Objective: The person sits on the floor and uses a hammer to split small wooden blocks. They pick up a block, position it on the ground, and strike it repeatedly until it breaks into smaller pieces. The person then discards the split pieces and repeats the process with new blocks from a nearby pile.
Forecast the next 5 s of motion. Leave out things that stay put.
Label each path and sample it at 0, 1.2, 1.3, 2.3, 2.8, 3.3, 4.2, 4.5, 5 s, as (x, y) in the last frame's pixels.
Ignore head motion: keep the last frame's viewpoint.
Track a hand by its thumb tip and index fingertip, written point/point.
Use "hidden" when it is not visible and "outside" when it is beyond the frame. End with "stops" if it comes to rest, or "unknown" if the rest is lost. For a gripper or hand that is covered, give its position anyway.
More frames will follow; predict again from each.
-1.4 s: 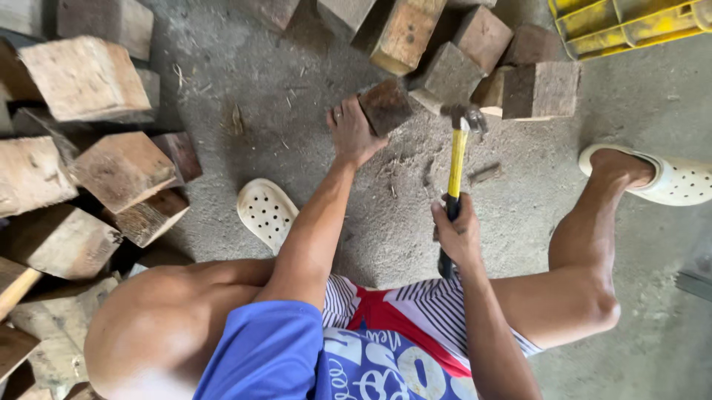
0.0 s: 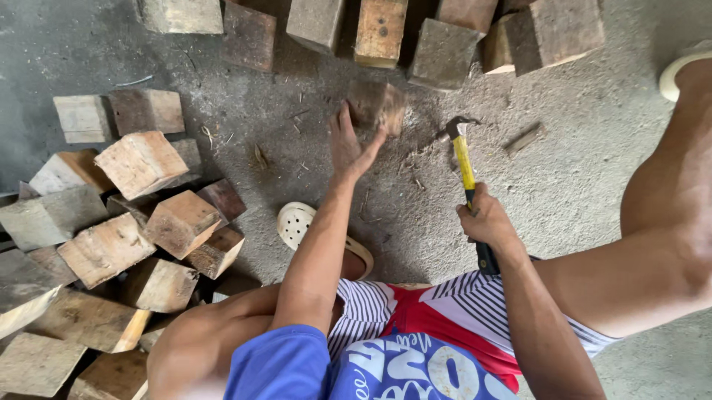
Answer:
dark brown wooden block: (376, 109) (366, 132) (366, 133) (353, 131) (357, 137) stops
weathered grey-tan wooden block: (443, 54) (443, 54) (443, 54) (416, 103) (395, 121) (397, 122) (390, 118) (403, 96) (393, 105)
left hand: (382, 134)/(342, 104) (380, 159)/(351, 116) (377, 158)/(346, 115) (348, 164)/(327, 112) (348, 172)/(338, 117) stops
right hand: (458, 207)/(473, 196) (452, 201)/(450, 193) (459, 204)/(459, 196) (436, 104)/(443, 81) (398, 123)/(421, 104) (406, 148)/(381, 103) (367, 135)/(385, 86) (384, 137)/(408, 98) (382, 119)/(409, 85)

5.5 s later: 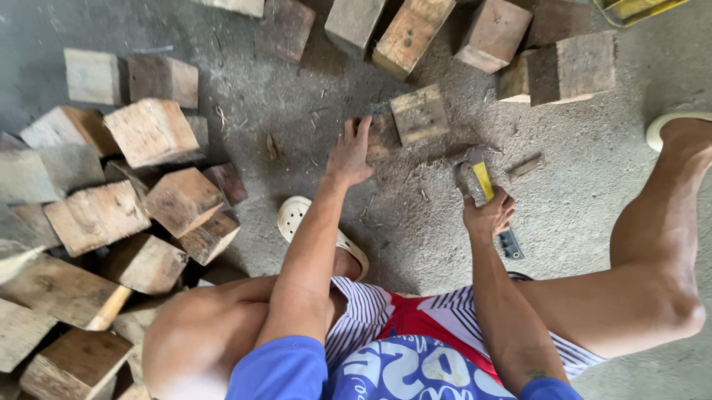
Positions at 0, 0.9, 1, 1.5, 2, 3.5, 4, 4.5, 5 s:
claw hammer with yellow and black handle: (488, 193) (497, 180) (497, 186) (512, 186) (557, 187) (609, 197) (437, 168) (480, 168) (473, 182)
dark brown wooden block: (379, 134) (322, 134) (308, 133) (234, 126) stops
weathered grey-tan wooden block: (419, 114) (419, 114) (419, 114) (419, 114) (456, 154) (489, 149) stops
reddish-brown wooden block: (493, 36) (493, 36) (493, 36) (493, 36) (493, 36) (392, 123) (389, 116) (372, 96) (385, 124)
left hand: (366, 171)/(369, 118) (376, 155)/(351, 90) (336, 148)/(318, 90) (392, 145)/(363, 79) (456, 178)/(460, 124) (399, 153)/(359, 102) (396, 149)/(363, 102) (339, 103)/(362, 97) (393, 153)/(357, 111)
right hand: (468, 200)/(499, 188) (498, 200)/(512, 177) (502, 212)/(506, 178) (508, 207)/(514, 176) (548, 212)/(551, 197) (600, 218)/(614, 193) (433, 174)/(446, 161) (467, 180)/(469, 174) (459, 188)/(460, 181)

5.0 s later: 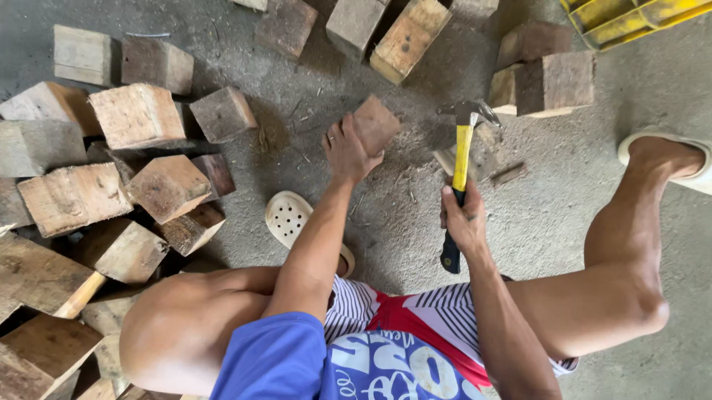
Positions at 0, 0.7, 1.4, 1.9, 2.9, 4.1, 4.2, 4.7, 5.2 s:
claw hammer with yellow and black handle: (459, 180) (455, 185) (421, 166) (437, 197) (432, 167) (433, 172) (434, 191) (447, 206) (428, 197)
reddish-brown wooden block: (374, 124) (385, 128) (395, 141) (404, 141) (401, 135) stops
left hand: (381, 154)/(348, 110) (393, 161)/(366, 100) (376, 164)/(371, 114) (386, 162)/(374, 113) (388, 168)/(373, 114) (388, 163)/(374, 113) (388, 158)/(371, 110) (383, 161)/(374, 110) (378, 162)/(372, 111)
right hand: (445, 188)/(446, 182) (450, 190)/(445, 186) (418, 174)/(425, 174) (432, 206)/(435, 206) (425, 176)/(433, 179) (424, 178)/(431, 182) (425, 191)/(433, 188) (437, 217)/(442, 222) (417, 202)/(428, 201)

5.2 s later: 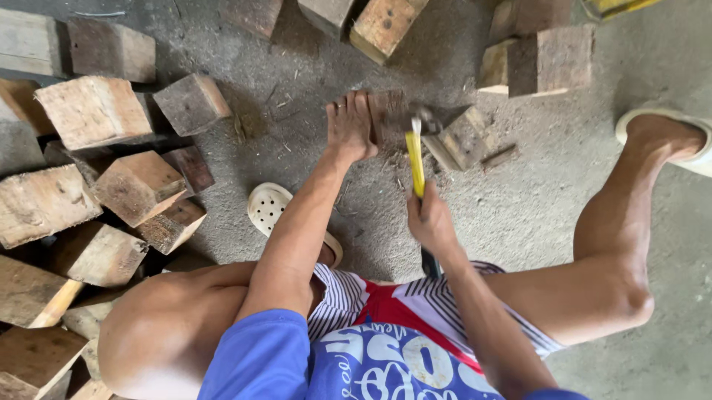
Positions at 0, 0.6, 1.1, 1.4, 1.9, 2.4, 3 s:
claw hammer with yellow and black handle: (418, 187) (420, 170) (431, 194) (617, 165) (488, 164) (428, 179) (454, 192)
left hand: (367, 148)/(360, 94) (373, 151)/(363, 86) (373, 144)/(364, 88) (378, 149)/(365, 89) (380, 150)/(360, 98) (379, 154)/(360, 94) (376, 147)/(350, 80)
right hand: (408, 192)/(419, 190) (413, 178)/(420, 182) (419, 205)/(419, 207) (559, 166)/(559, 160) (453, 174)/(458, 172) (415, 187)/(430, 169) (439, 205)/(444, 201)

